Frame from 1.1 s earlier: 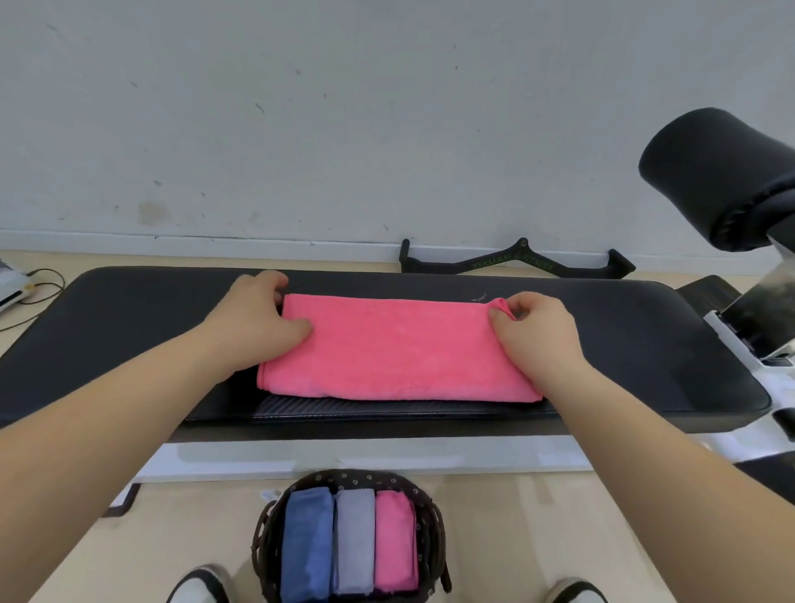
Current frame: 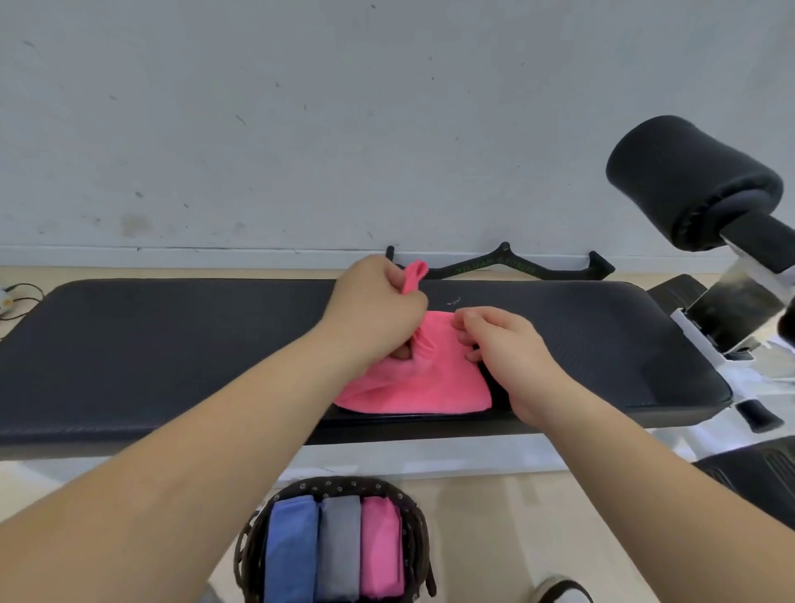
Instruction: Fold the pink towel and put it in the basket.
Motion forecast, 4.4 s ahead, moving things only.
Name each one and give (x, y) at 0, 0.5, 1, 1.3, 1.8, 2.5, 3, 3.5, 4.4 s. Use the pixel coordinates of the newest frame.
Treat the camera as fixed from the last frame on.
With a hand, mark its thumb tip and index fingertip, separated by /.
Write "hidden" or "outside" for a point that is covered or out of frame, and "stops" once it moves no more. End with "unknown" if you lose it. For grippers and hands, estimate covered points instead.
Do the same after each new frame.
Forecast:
pink towel: (420, 367) (434, 365) (427, 358) (426, 361) (388, 357) (431, 371) (421, 368) (397, 490) (344, 522)
left hand: (409, 298)/(406, 306) (418, 318)/(434, 302) (413, 352)/(373, 327) (416, 363)/(380, 347) (395, 321)/(379, 323) (455, 350)/(450, 322) (420, 347)/(396, 303) (405, 456)/(409, 444) (312, 542)/(311, 531)
right hand: (470, 316)/(451, 318) (453, 323)/(461, 348) (467, 328)/(486, 339) (461, 342)/(483, 351) (392, 378)/(415, 317) (465, 375)/(439, 366) (449, 340)/(451, 357) (411, 485)/(408, 499) (354, 530)/(348, 519)

